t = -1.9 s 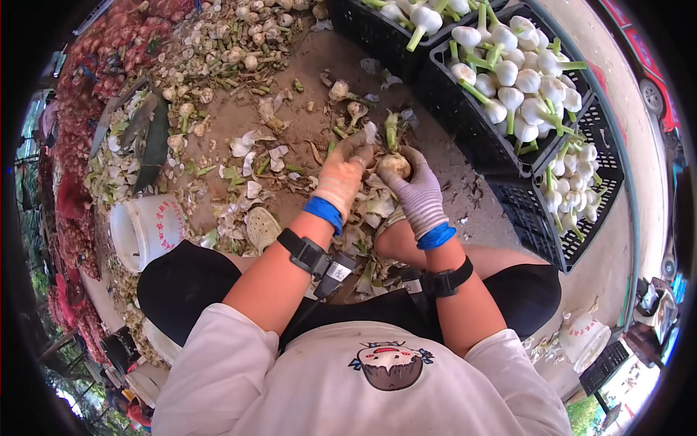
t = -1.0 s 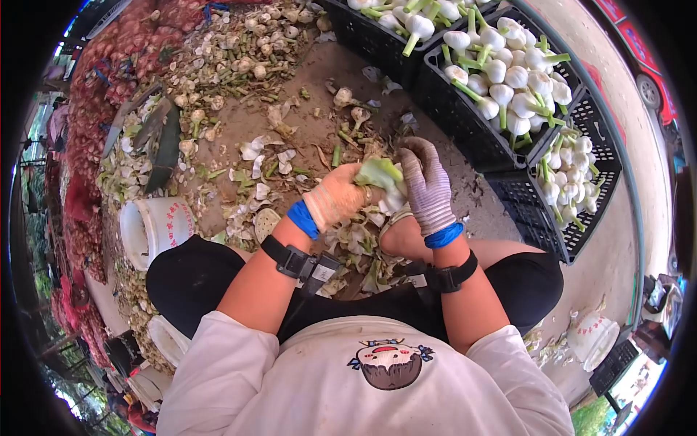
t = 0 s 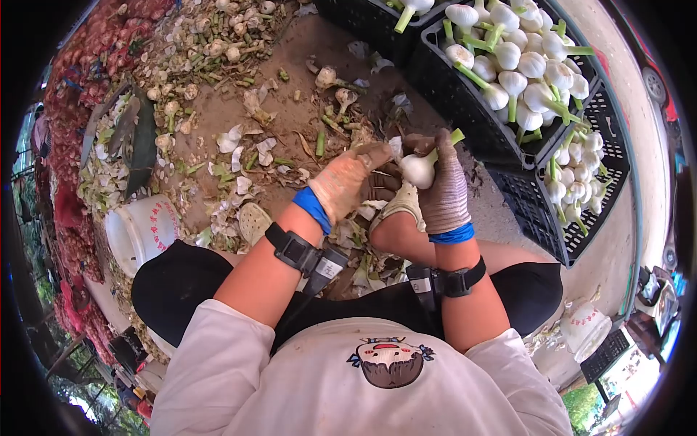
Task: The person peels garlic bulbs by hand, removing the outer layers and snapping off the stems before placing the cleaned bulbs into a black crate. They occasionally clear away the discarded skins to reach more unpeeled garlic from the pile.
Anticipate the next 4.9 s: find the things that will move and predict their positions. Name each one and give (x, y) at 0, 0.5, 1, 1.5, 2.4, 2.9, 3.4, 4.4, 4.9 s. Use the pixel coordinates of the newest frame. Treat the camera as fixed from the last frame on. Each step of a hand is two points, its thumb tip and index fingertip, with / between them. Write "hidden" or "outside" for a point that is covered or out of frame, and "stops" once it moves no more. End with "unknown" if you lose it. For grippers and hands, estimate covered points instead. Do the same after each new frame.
garlic bulb with green stem: (417, 170) (431, 177) (495, 156) hidden hidden hidden hidden hidden hidden
garlic bulb with green stem: hidden hidden (360, 150) (392, 153) (383, 178) (407, 182) (413, 177) (427, 151) hidden
left hand: (390, 148)/(400, 155) (415, 169)/(419, 162) (348, 154)/(338, 132) (388, 133)/(378, 135) (374, 162)/(365, 158) (382, 200)/(385, 178) (401, 175)/(386, 159) (354, 169)/(342, 137) (348, 109)/(355, 96)
right hand: (443, 135)/(420, 144) (456, 140)/(429, 145) (535, 149)/(504, 129) (403, 158)/(421, 126) (373, 200)/(387, 147) (428, 161)/(413, 153) (437, 153)/(434, 149) (442, 132)/(428, 128) (474, 113)/(444, 107)

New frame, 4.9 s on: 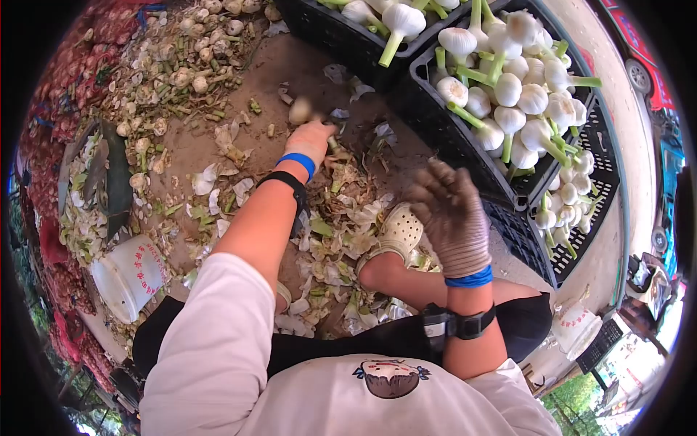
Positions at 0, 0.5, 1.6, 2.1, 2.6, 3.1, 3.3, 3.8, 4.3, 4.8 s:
garlic bulb with green stem: (327, 133) (379, 226) (392, 257) hidden hidden hidden hidden hidden hidden hidden
garlic bulb with green stem: (301, 110) (301, 110) (301, 110) (292, 134) (385, 218) (392, 297) (402, 304) (399, 309) (414, 316) hidden
left hand: (327, 147)/(334, 131) (381, 201)/(368, 201) (329, 229)/(346, 221) (317, 155)/(322, 136) (367, 186)/(364, 172) (347, 240)/(352, 235) (349, 257)/(347, 236) (315, 238)/(316, 211) (355, 323)/(368, 299) (205, 244)/(205, 220)
right hand: (471, 175)/(437, 164) (377, 243)/(384, 205) (419, 215)/(395, 217) (469, 199)/(447, 179) (369, 230)/(399, 181) (376, 267)/(396, 230) (416, 249)/(376, 239) (435, 254)/(376, 255) (437, 244)/(412, 244) outside

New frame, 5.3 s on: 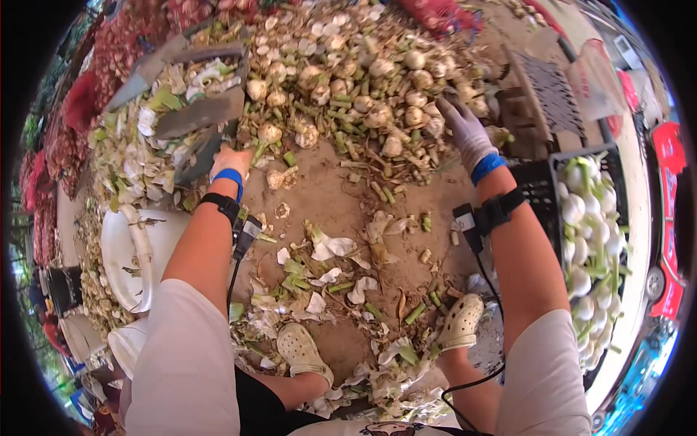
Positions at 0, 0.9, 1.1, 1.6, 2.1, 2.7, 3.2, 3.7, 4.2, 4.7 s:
heap of unpeeled garlic bulbs: (354, 104) (371, 123) (379, 134) (407, 217) (409, 225) (409, 225) (409, 225) (383, 223) (364, 227) (404, 303)
left hand: (255, 155)/(233, 146) (307, 84)/(311, 71) (325, 84)/(327, 82) (343, 146)/(341, 131) (298, 146)/(286, 132) (300, 145)/(290, 130) (300, 145)/(291, 133) (284, 168)/(278, 153) (276, 183)/(276, 168) (360, 264)/(373, 251)
right hand: (438, 101)/(445, 101) (372, 75)/(384, 58) (411, 65)/(424, 49) (437, 69)/(441, 60) (459, 64)/(469, 55) (411, 59)/(411, 54) (285, 71)/(292, 54) (285, 112)/(284, 102) (329, 127)/(327, 116) (421, 222)/(428, 220)

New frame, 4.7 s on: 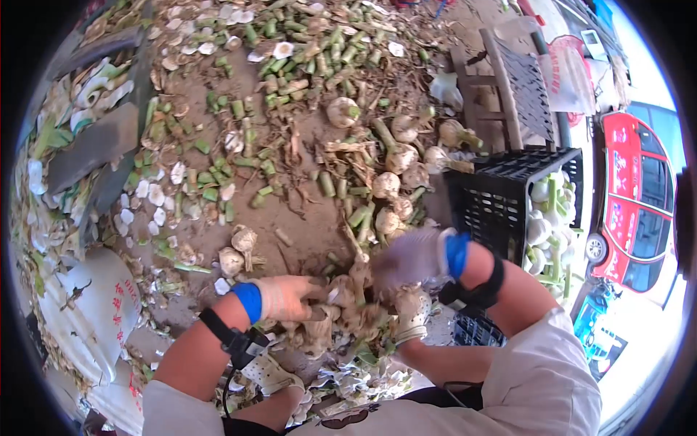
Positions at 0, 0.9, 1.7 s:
heap of unpeeled garlic bulbs: (354, 305) (346, 303) outside
garlic bulb with green stem: hidden (394, 267) outside
left hand: (314, 304)/(323, 282) (392, 281)/(390, 245) outside
right hand: (382, 263)/(386, 250) (410, 278)/(410, 254) outside

